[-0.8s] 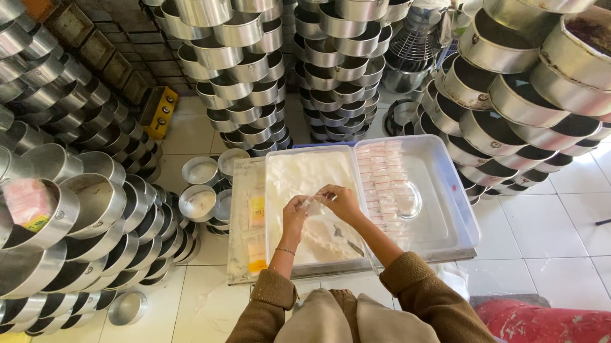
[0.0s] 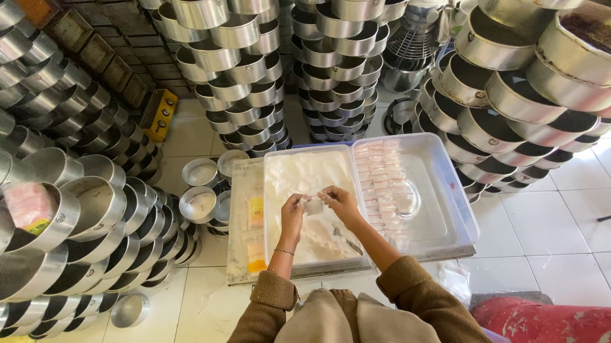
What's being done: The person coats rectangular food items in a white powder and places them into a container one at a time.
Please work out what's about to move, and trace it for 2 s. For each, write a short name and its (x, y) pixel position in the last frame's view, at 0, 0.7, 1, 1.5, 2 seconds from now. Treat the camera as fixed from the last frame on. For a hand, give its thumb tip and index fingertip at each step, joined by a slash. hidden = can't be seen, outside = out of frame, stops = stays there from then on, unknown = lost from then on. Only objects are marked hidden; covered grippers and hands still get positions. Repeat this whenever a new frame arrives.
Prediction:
small clear packet of white powder: (313, 204) (317, 206) (319, 206) (408, 206) (397, 206)
left hand: (306, 197)/(309, 199) (310, 200)/(310, 198) (313, 201)/(312, 197) (267, 204)/(265, 204) (254, 209)/(254, 210)
right hand: (318, 196)/(322, 195) (322, 200)/(322, 199) (327, 208)/(328, 202) (410, 203)/(412, 201) (402, 206)/(402, 202)

